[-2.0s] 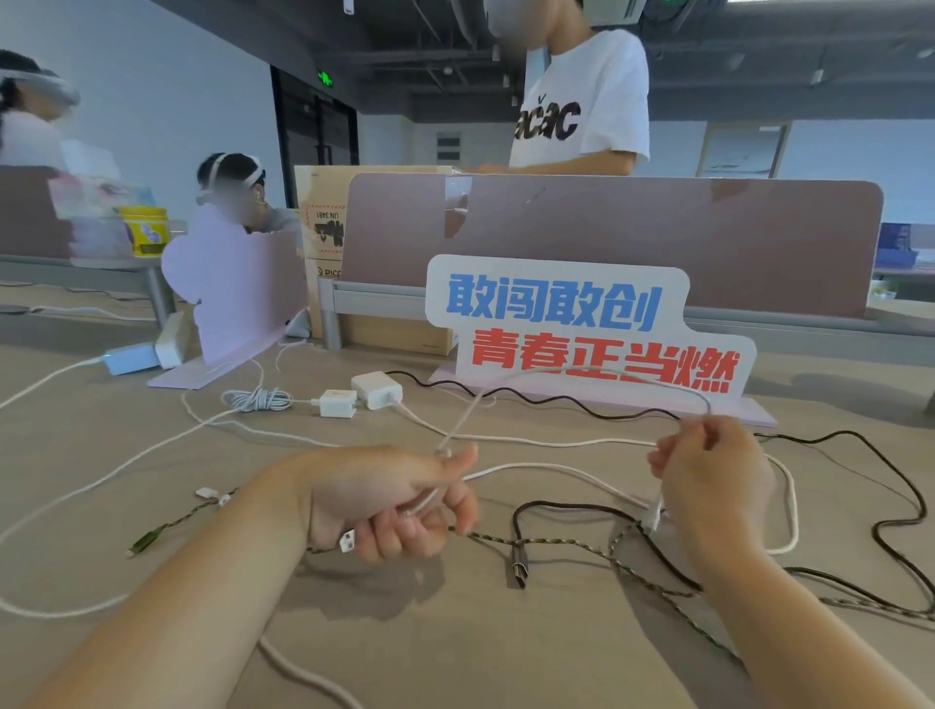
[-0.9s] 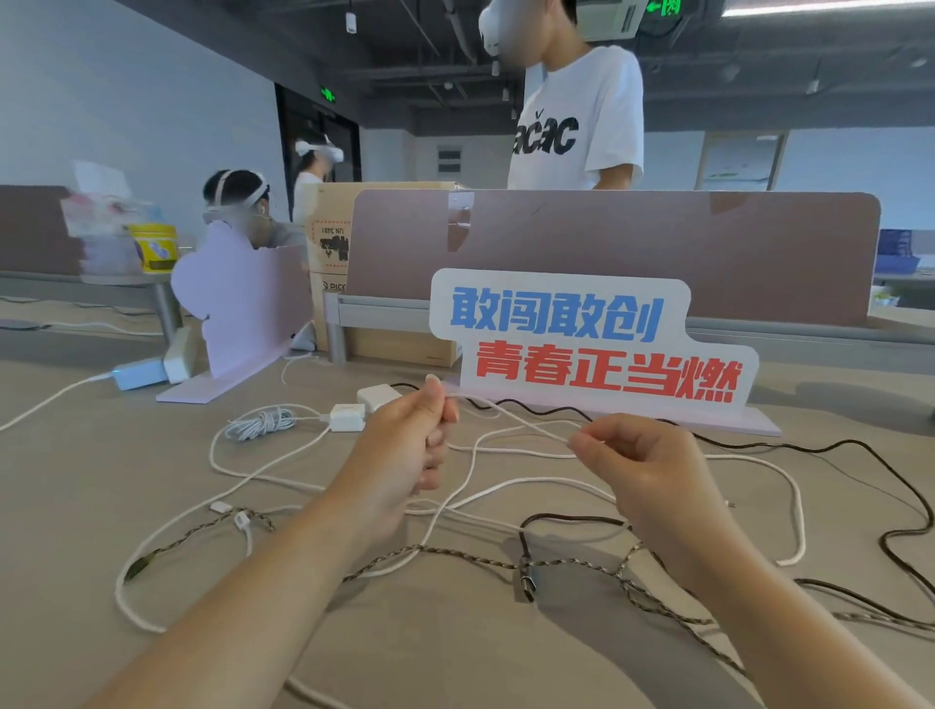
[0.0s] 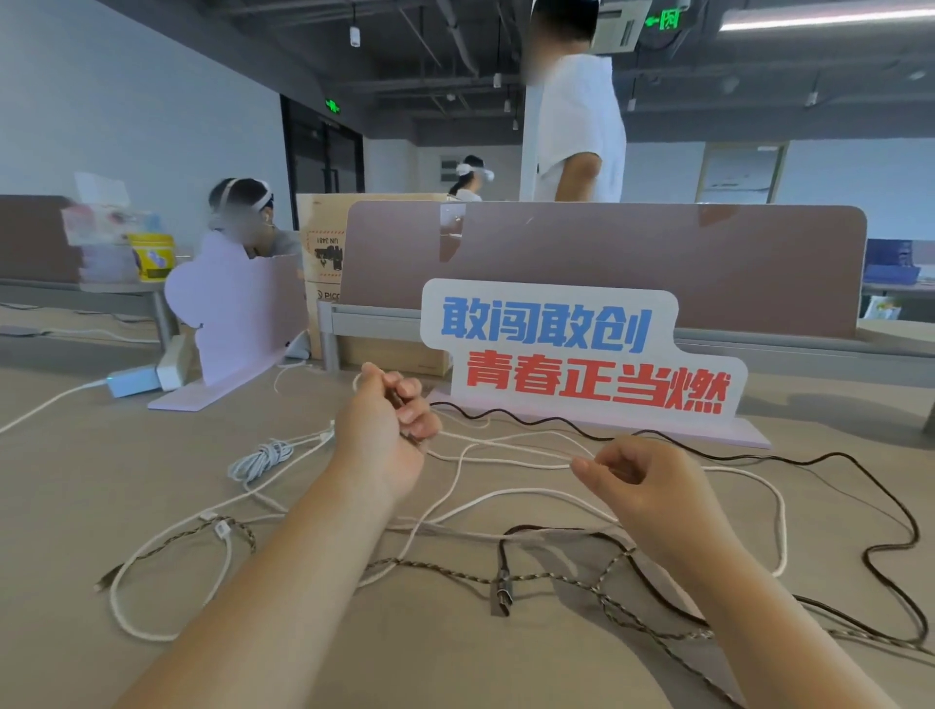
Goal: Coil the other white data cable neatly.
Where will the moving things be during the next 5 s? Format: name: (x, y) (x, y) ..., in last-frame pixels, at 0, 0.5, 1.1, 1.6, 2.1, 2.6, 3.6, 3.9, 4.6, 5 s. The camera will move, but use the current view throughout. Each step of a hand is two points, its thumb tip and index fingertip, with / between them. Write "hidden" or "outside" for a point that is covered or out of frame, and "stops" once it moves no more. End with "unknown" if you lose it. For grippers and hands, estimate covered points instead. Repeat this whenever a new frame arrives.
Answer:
thin white data cable: (460, 437) (525, 476) (466, 422) (436, 432) (521, 496) (449, 417) (541, 485) (471, 424) (444, 404) (431, 395)
left hand: (374, 363)/(394, 382) (536, 411)/(564, 483) (457, 383)/(503, 408) (400, 365)/(432, 380) (541, 414)/(576, 509) (424, 362)/(475, 395) (563, 448)/(571, 502) (448, 366)/(496, 388) (415, 351)/(460, 375) (445, 365)/(468, 393)
right hand: (571, 454)/(592, 486) (580, 432)/(600, 450) (554, 464)/(552, 493) (586, 435)/(595, 462) (556, 444)/(557, 455) (539, 465)/(543, 509) (565, 432)/(571, 453) (527, 471)/(550, 507) (590, 420)/(575, 434) (550, 441)/(562, 472)

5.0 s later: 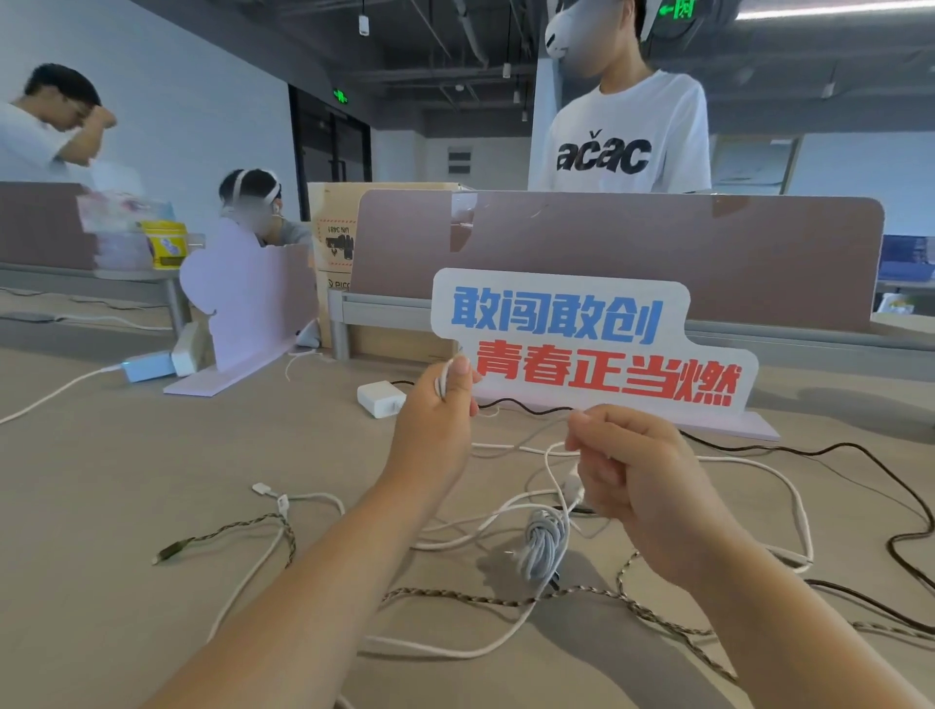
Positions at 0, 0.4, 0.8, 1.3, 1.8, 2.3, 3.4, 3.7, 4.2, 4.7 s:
thin white data cable: (446, 379) (537, 490) (516, 439) (460, 401) (467, 405) (438, 396) (520, 452) (536, 471) (410, 392) (535, 462)
left hand: (459, 350)/(481, 379) (574, 403)/(597, 485) (521, 388)/(552, 440) (439, 350)/(489, 375) (440, 354)/(494, 374) (399, 348)/(443, 338) (558, 452)/(561, 481) (562, 442)/(565, 501) (361, 342)/(410, 341) (530, 397)/(556, 487)
right hand: (564, 425)/(576, 455) (575, 407)/(561, 437) (560, 420)/(565, 458) (565, 448)/(581, 509) (640, 387)/(616, 371) (568, 435)/(565, 464) (573, 449)/(571, 467) (573, 427)/(565, 444) (570, 457)/(582, 494) (560, 428)/(561, 415)

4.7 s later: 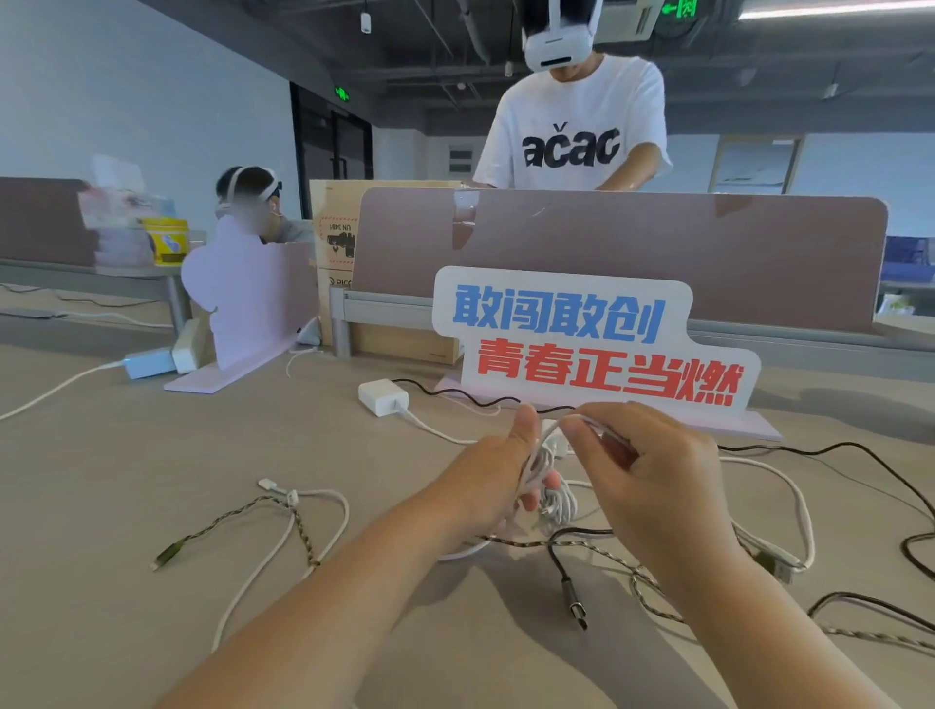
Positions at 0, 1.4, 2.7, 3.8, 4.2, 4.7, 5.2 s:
thin white data cable: (538, 460) (544, 494) (505, 441) (499, 432) (467, 424) (552, 498) (521, 446)
left hand: (533, 395)/(559, 486) (559, 397)/(591, 495) (524, 413)/(518, 473) (512, 374)/(517, 431) (471, 380)/(449, 440) (583, 447)/(577, 511) (515, 403)/(528, 372)
right hand: (563, 426)/(564, 414) (560, 424)/(572, 420) (552, 462)/(550, 449) (520, 466)/(528, 496) (482, 479)/(533, 518) (559, 432)/(561, 453) (562, 444)/(556, 474)

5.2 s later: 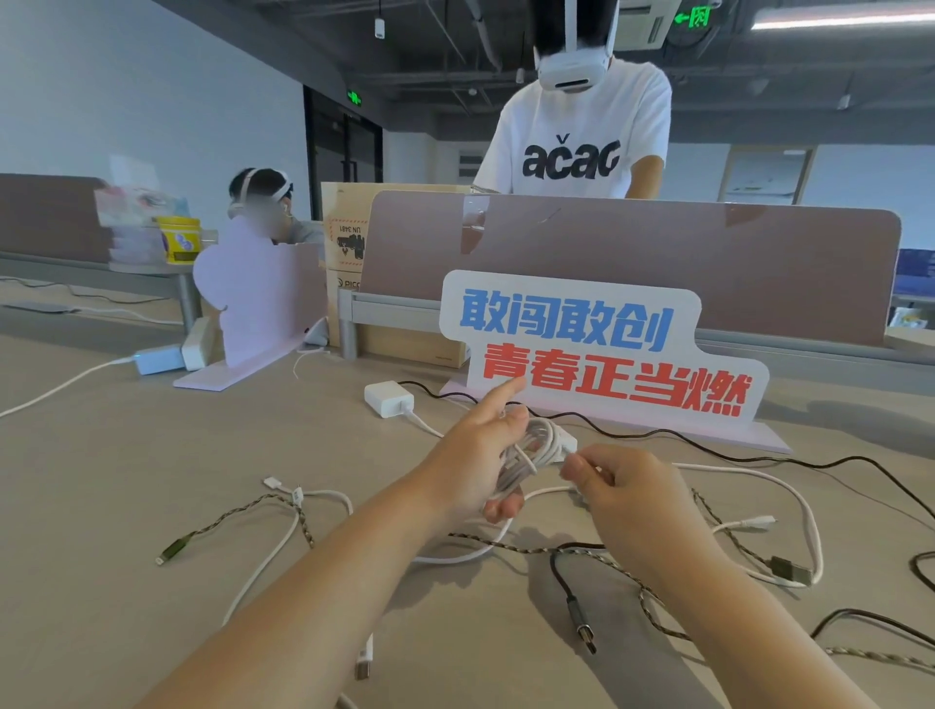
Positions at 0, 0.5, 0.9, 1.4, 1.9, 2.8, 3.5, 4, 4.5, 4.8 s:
thin white data cable: (526, 452) (467, 437) (453, 432) (528, 447) (556, 472) (509, 428) (519, 441) (555, 496) (499, 418) (470, 407)
left hand: (521, 408)/(535, 378) (497, 387)/(504, 417) (461, 393)/(489, 421) (514, 428)/(522, 474) (535, 430)/(582, 436) (526, 386)/(550, 411) (521, 421)/(520, 428) (565, 455)/(577, 469) (515, 364)/(553, 412) (486, 359)/(512, 406)
right hand: (567, 450)/(560, 481) (522, 458)/(521, 490) (518, 465)/(537, 502) (550, 453)/(539, 463) (577, 437)/(564, 457) (547, 476)/(541, 506) (533, 484)/(564, 518) (570, 431)/(577, 455) (555, 442)/(567, 480) (526, 450)/(550, 490)

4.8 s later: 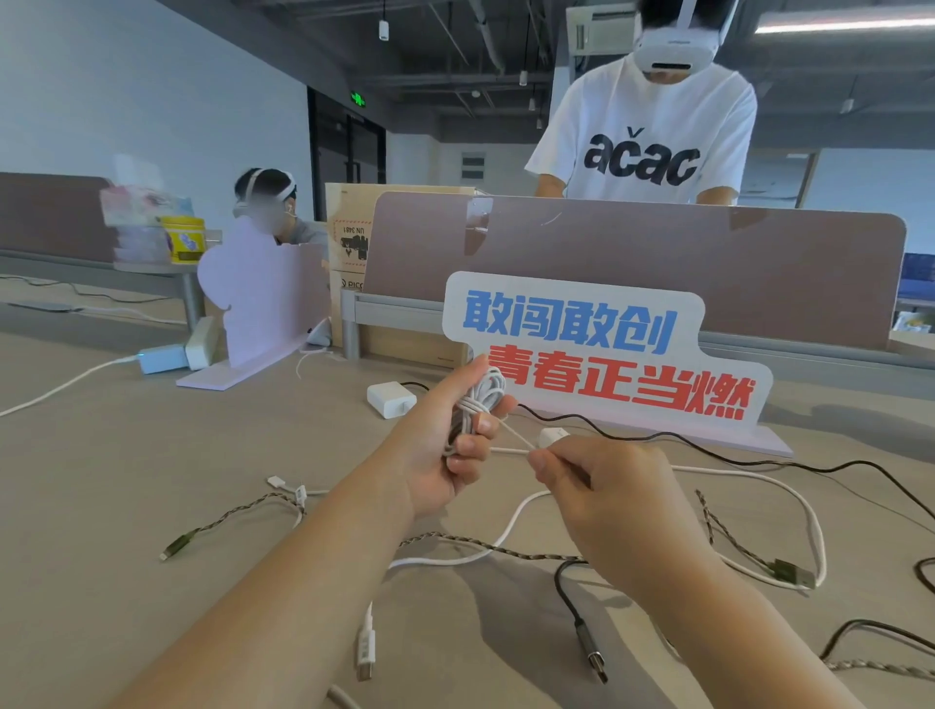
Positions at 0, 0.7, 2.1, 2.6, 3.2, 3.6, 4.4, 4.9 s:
thin white data cable: (473, 408) (564, 509) (497, 424) (513, 429) (535, 441) (544, 452) (553, 456) (553, 445)
left hand: (489, 360)/(516, 408) (596, 460)/(602, 522) (502, 373)/(536, 405) (515, 374)/(548, 401) (545, 390)/(571, 444) (547, 408)/(565, 465) (569, 424)/(576, 469) (578, 438)/(578, 455)
right hand: (530, 451)/(554, 492) (571, 437)/(559, 461) (605, 409)/(574, 408) (578, 419)/(573, 437) (555, 443)/(559, 481) (557, 453)/(571, 486) (577, 440)/(575, 443) (592, 432)/(569, 443)

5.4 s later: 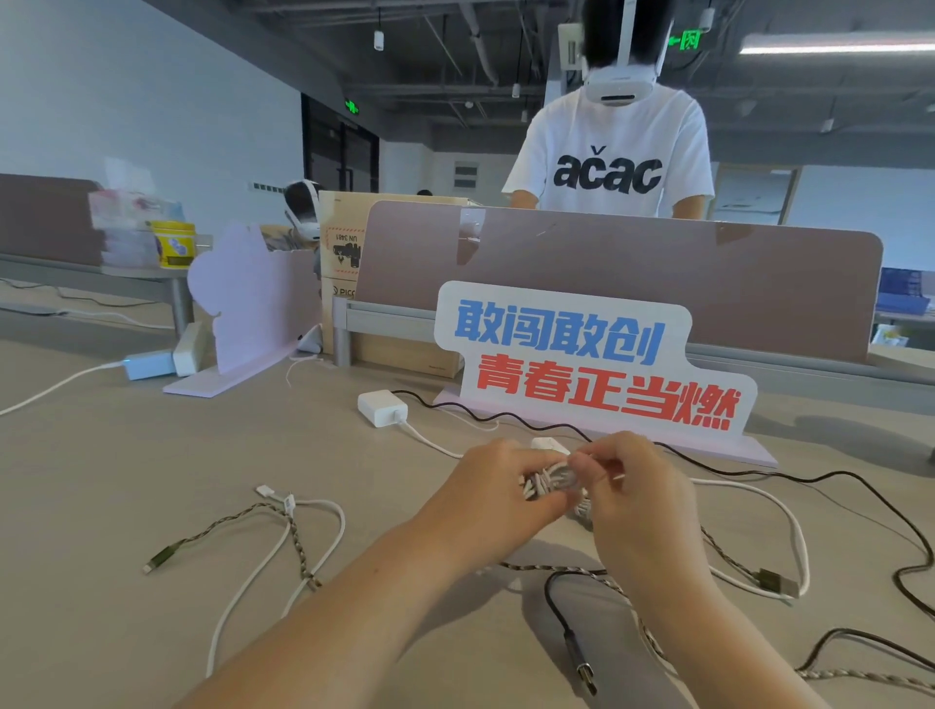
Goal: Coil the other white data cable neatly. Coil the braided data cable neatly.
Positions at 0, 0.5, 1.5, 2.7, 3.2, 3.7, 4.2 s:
thin white data cable: (546, 479) (526, 441) (451, 438) (344, 431) stops
braided data cable: (533, 567) (533, 567) (533, 567) (279, 576) (373, 466) (526, 471) (485, 466)
left hand: (580, 486)/(589, 465) (551, 434)/(545, 466) (404, 399)/(394, 397) (308, 532)/(306, 514) (290, 402)/(265, 450) (458, 436)/(480, 440) (455, 419)/(469, 444)
right hand: (575, 450)/(574, 457) (659, 423)/(627, 440) (445, 454)/(458, 469) (331, 565)/(345, 573) (449, 453)/(458, 477) (597, 479)/(584, 500) (510, 485)/(512, 491)

